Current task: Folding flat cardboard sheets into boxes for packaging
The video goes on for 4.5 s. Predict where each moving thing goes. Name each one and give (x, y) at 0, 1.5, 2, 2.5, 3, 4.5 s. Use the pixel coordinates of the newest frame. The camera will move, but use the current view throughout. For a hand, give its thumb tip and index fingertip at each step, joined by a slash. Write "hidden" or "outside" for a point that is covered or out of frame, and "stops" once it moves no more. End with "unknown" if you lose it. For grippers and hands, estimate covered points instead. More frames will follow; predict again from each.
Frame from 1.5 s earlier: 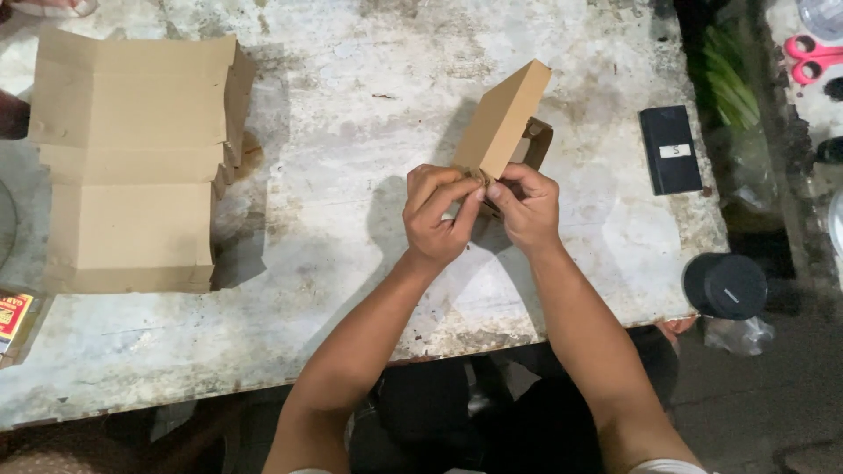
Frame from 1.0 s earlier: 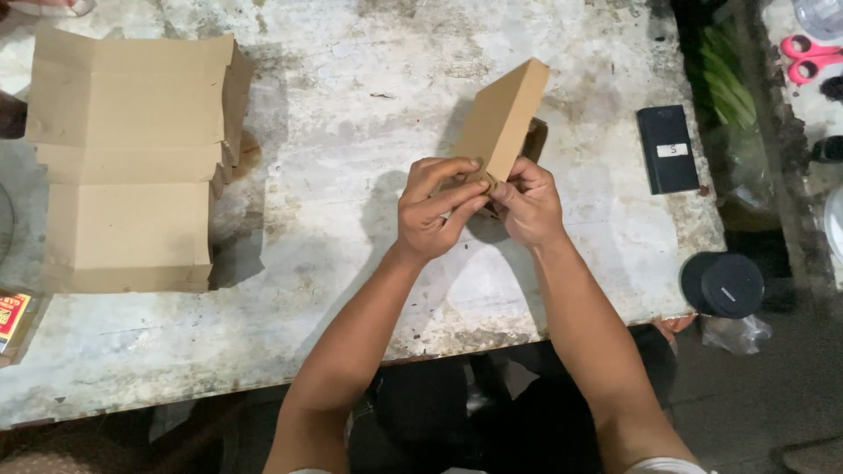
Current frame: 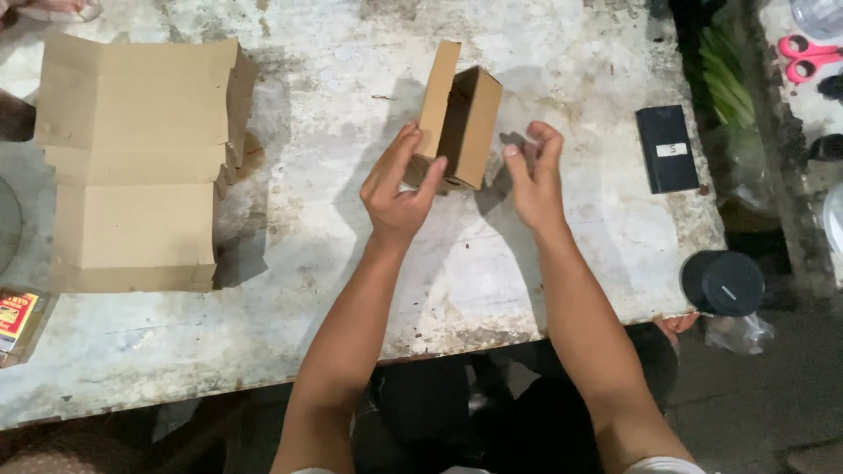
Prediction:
folded brown cardboard box: (458, 121) (452, 125) (428, 52) outside hidden hidden
brown cardboard box blank: (136, 163) (136, 163) (136, 163) (136, 163) (136, 163) (343, 141)
left hand: (442, 157)/(418, 133) (466, 178)/(433, 165) (398, 115)/(421, 76) outside (284, 21)/outside (280, 234)/(297, 223)
right hand: (513, 148)/(534, 128) (479, 217)/(474, 140) (499, 160)/(501, 147) (489, 166)/(481, 164) (481, 161)/(478, 156) (565, 164)/(539, 155)

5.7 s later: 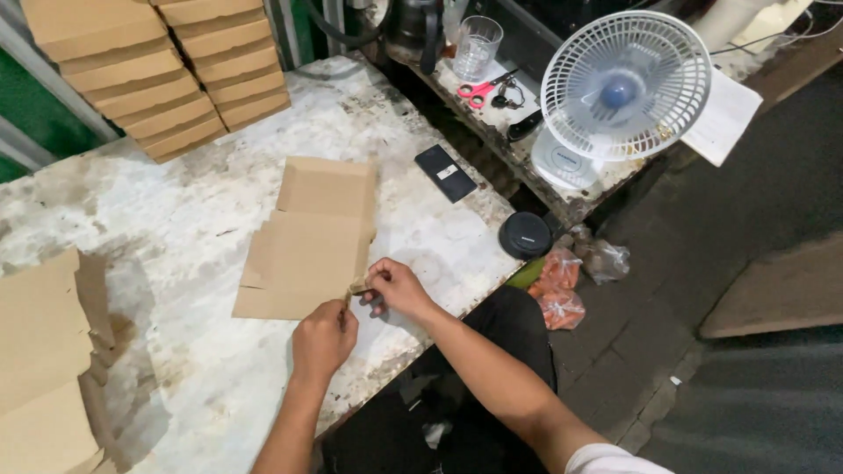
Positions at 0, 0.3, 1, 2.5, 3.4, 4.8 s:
brown cardboard box blank: (311, 240) (298, 239) (289, 236) (295, 235) (324, 222) (327, 197)
left hand: (346, 314)/(344, 313) (347, 296)/(346, 295) (339, 284)/(341, 283) (328, 288)/(332, 270) (312, 279)/(315, 296) (328, 281)/(329, 285)
right hand: (369, 281)/(368, 277) (367, 270)/(368, 256) (349, 280)/(356, 279) (365, 275)/(374, 269) (334, 305)/(332, 290) (352, 274)/(357, 270)

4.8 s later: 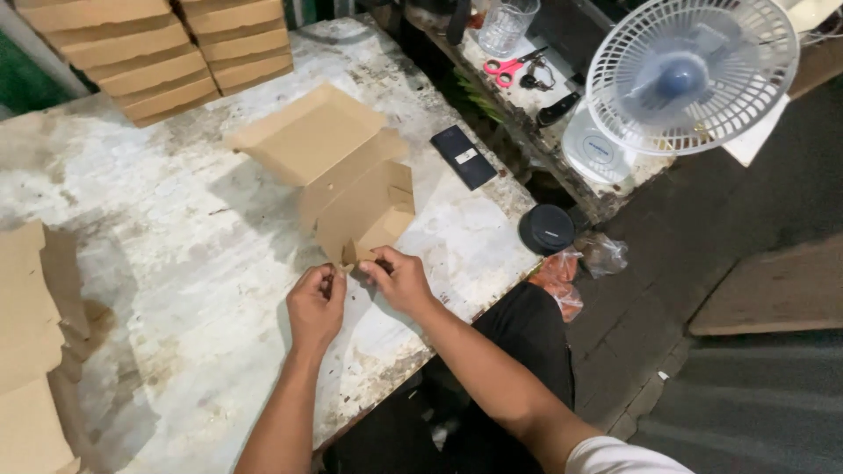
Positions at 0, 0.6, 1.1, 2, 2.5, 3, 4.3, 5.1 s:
brown cardboard box blank: (336, 178) (326, 181) (316, 186) (314, 188) (319, 185) (313, 187) (298, 201) (331, 234)
left hand: (337, 272)/(337, 277) (340, 272)/(336, 275) (341, 275)/(338, 278) (343, 277)/(339, 280) (338, 276)/(337, 280) (336, 274)/(337, 279) (309, 273)/(293, 284) (287, 270)/(277, 265)
right hand: (362, 265)/(367, 261) (364, 264)/(366, 260) (360, 268)/(361, 263) (360, 269)/(362, 262) (357, 271)/(356, 268) (359, 270)/(357, 263) (386, 253)/(397, 229) (374, 264)/(385, 214)

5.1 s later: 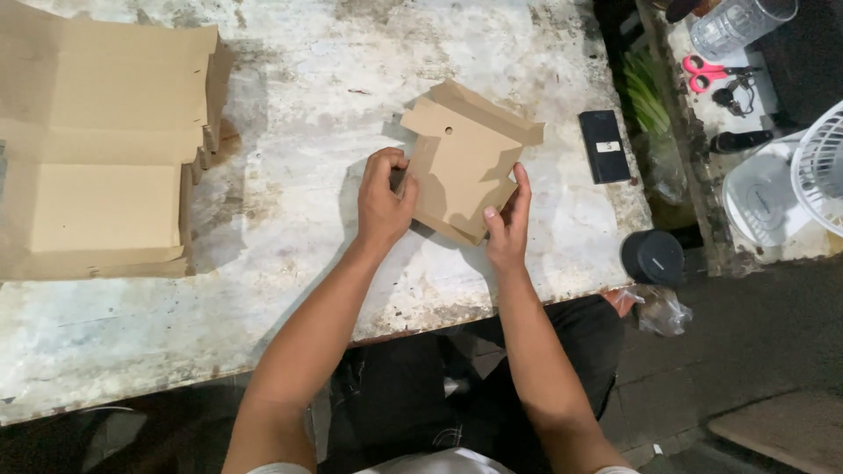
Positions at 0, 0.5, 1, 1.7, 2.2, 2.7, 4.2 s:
brown cardboard box blank: (464, 161) (463, 139) (457, 146) (470, 171) (476, 176) (479, 179) (464, 220)
left hand: (408, 175)/(404, 166) (516, 171)/(508, 148) (494, 184)/(498, 182) (500, 206)/(504, 206) (506, 208)/(510, 207) (509, 210)/(514, 206) (495, 209)/(496, 205)
right hand: (488, 208)/(520, 166) (476, 220)/(497, 176) (511, 199)/(510, 199) (507, 201)/(503, 201) (511, 199)/(507, 193) (512, 201)/(509, 190) (504, 207)/(512, 189)

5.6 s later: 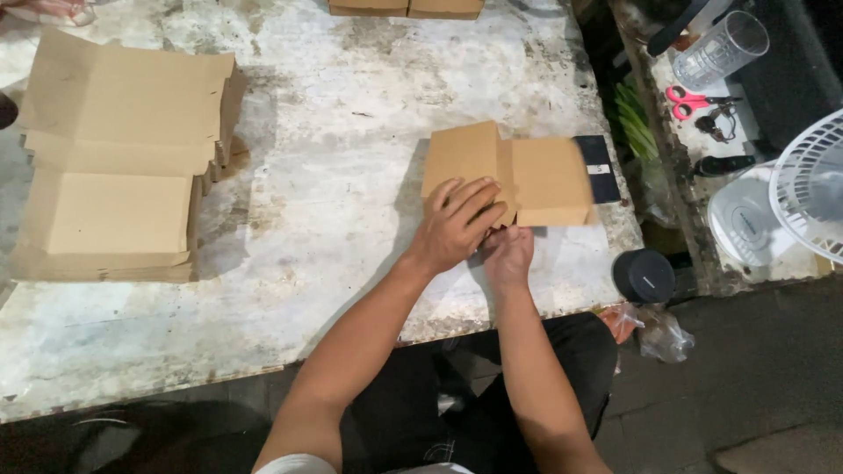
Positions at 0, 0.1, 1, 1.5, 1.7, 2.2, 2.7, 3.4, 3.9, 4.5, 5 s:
brown cardboard box blank: (503, 175) (503, 183) (508, 192) (503, 200) (503, 200) (506, 197) (502, 200) (504, 194) (500, 192) (495, 193) (475, 183)
left hand: (495, 225)/(504, 206) (493, 218)/(502, 207) (497, 220)/(492, 214) (504, 223)/(500, 221) (503, 223)/(499, 221) (500, 219)/(496, 220) (499, 219)/(497, 221) (506, 227)/(506, 221) (500, 218)/(499, 220) (491, 214)/(504, 208) (435, 165)/(429, 160)
right hand: (512, 225)/(501, 222) (516, 208)/(509, 220) (512, 214)/(518, 203) (504, 223)/(510, 210) (505, 226)/(509, 212) (507, 227)/(507, 215) (512, 223)/(508, 212) (510, 221)/(509, 204) (510, 221)/(511, 200) (517, 221)/(518, 196) (534, 215)/(536, 191)

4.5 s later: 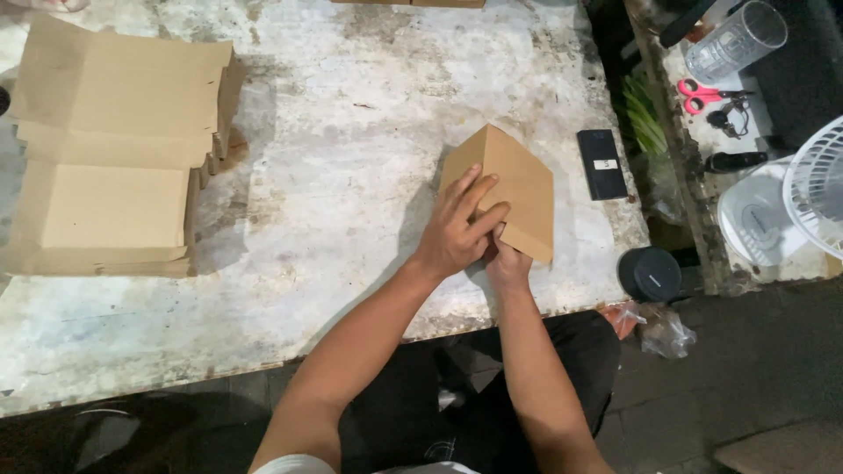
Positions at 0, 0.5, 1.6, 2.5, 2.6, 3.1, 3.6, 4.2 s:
brown cardboard box blank: (498, 188) (477, 177) (471, 215) (423, 209) (422, 207) (425, 202) (468, 161) (458, 143)
left hand: (494, 211)/(508, 205) (436, 159)/(431, 153) (450, 187)/(434, 195) (524, 246)/(499, 232) (517, 232)/(505, 224) (499, 213)/(505, 210) (487, 126)/(484, 129) (483, 126)/(486, 125)
right hand: (520, 217)/(521, 191) (538, 211)/(540, 186) (519, 211)/(516, 214) (498, 238)/(498, 233) (495, 236)/(497, 232) (504, 225)/(509, 216) (511, 115)/(512, 127) (498, 125)/(509, 125)

